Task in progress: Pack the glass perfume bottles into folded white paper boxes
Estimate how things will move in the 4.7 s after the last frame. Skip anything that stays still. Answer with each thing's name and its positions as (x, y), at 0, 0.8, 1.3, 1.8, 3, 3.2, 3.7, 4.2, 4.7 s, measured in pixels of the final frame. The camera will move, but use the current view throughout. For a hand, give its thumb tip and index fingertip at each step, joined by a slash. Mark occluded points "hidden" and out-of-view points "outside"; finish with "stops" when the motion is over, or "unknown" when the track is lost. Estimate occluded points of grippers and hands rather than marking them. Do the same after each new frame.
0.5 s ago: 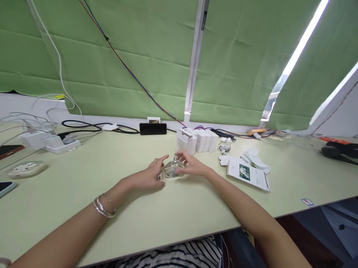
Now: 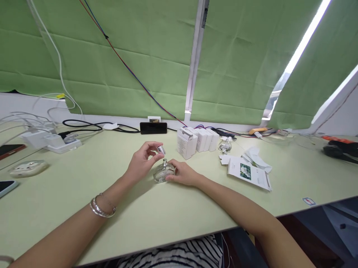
clear glass perfume bottle: (163, 173) (165, 171) (166, 167) (167, 167) (168, 169) (169, 172) (155, 152) (161, 157) (165, 152)
silver perfume cap: (161, 150) (166, 160) (167, 158) (166, 159) (168, 160) (169, 160) (140, 145) (159, 155) hidden
white perfume box with small text: (187, 143) (187, 143) (187, 143) (187, 143) (186, 142) (180, 144) (167, 156) (164, 156) (166, 153)
left hand: (163, 154)/(159, 147) (169, 171)/(168, 155) (169, 170)/(167, 153) (169, 168)/(168, 154) (169, 171)/(170, 155) (170, 173)/(170, 150) (158, 156)/(146, 141) (163, 160)/(166, 150) (163, 158)/(163, 144)
right hand: (166, 179)/(166, 168) (165, 177)/(165, 164) (166, 174)/(169, 164) (167, 174)/(169, 164) (186, 152)/(193, 143) (186, 154)/(187, 146) (182, 160)/(175, 151) (178, 163)/(173, 151) (178, 162)/(174, 151)

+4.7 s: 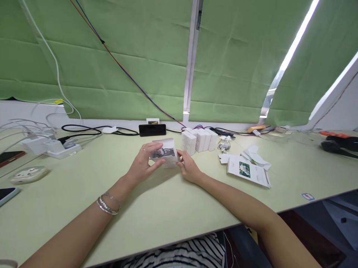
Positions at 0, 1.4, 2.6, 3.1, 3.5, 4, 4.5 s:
white perfume box with small text: (165, 154) (165, 163) (167, 165) (167, 164) (167, 164) (167, 161) (187, 144)
left hand: (163, 159)/(163, 146) (160, 156)/(162, 153) (158, 153)/(157, 149) (158, 154)/(160, 154) (157, 154)/(160, 154) (160, 156)/(161, 151) (161, 160)/(161, 151)
right hand: (178, 163)/(174, 152) (174, 167)/(172, 151) (179, 155)/(176, 155) (179, 155)/(175, 155) (179, 155)/(175, 155) (173, 165)/(174, 152) (183, 157)/(183, 157)

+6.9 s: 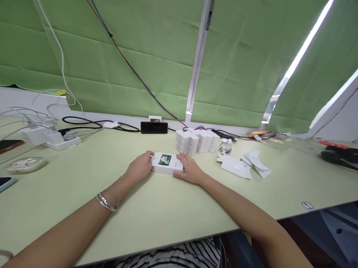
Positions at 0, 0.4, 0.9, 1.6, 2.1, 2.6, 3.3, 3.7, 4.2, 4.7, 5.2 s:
left hand: (150, 159)/(154, 156) (152, 157)/(154, 155) (155, 155)/(150, 148) (154, 156)/(151, 149) (153, 155)/(149, 147) stops
right hand: (173, 174)/(176, 156) (174, 174)/(175, 157) (181, 160)/(180, 153) (183, 163)/(179, 156) (183, 163)/(176, 155) (183, 165)/(176, 155) (182, 164)/(176, 156) (183, 169)/(176, 156) (181, 175)/(181, 154) (178, 172)/(179, 155) (178, 171)/(180, 153)

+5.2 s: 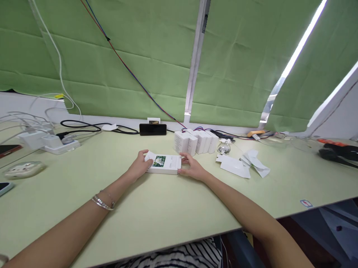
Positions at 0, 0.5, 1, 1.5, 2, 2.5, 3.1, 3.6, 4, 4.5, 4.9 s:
white carton with green flower picture: (163, 163) (163, 164) (164, 164) (164, 165) (165, 172) (164, 164) (164, 164) (164, 163) (165, 163) (170, 154) (163, 164)
right hand: (177, 173)/(180, 154) (181, 168)/(181, 156) (179, 169)/(180, 157) (179, 170)/(179, 157) (177, 183)/(175, 165) (180, 167)/(180, 159) (181, 167)/(179, 164) (177, 175)/(178, 164) (178, 174)/(179, 163) (183, 159)/(183, 158) (177, 174)/(171, 170)

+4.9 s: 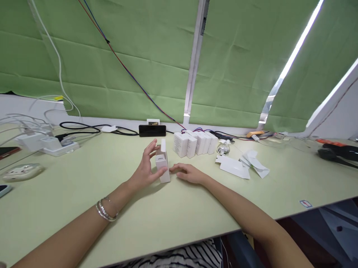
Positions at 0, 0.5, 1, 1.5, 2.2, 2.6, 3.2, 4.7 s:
white carton with green flower picture: (162, 165) (164, 165) (166, 172) (166, 174) (163, 172) (142, 162) (134, 161) (134, 161)
plain white cardboard insert: (234, 167) (234, 167) (234, 167) (234, 167) (234, 167) (228, 168) (176, 172) (172, 173)
left hand: (166, 166)/(156, 142) (169, 173)/(161, 145) (164, 183)/(168, 161) (165, 184)/(168, 164) (160, 180)/(164, 162) (149, 168)/(155, 156) (169, 180)/(168, 165) (166, 185)/(170, 165)
right hand: (176, 175)/(170, 171) (177, 177)/(166, 177) (181, 162)/(179, 165) (173, 178)/(171, 165) (196, 159)/(197, 158) (209, 169)/(211, 167) (180, 186)/(179, 161) (183, 184)/(178, 161)

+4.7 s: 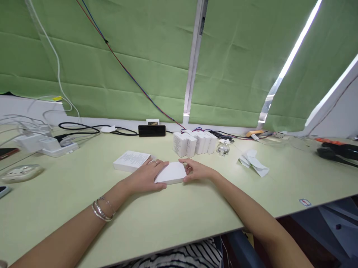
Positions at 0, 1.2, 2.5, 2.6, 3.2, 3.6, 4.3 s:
plain white cardboard insert: (171, 173) (175, 169) (176, 169) (176, 164) (177, 173) (171, 174) (178, 170)
left hand: (166, 185)/(170, 165) (169, 185)/(171, 163) (165, 159)/(170, 162) (162, 154)/(172, 163) (167, 162)/(175, 176) (159, 158)/(163, 158) (164, 176)/(168, 172)
right hand: (182, 184)/(178, 160) (186, 164)/(186, 143) (189, 156)/(182, 150) (197, 151)/(185, 145) (187, 190)/(176, 149) (175, 189)/(171, 161) (187, 182)/(182, 160)

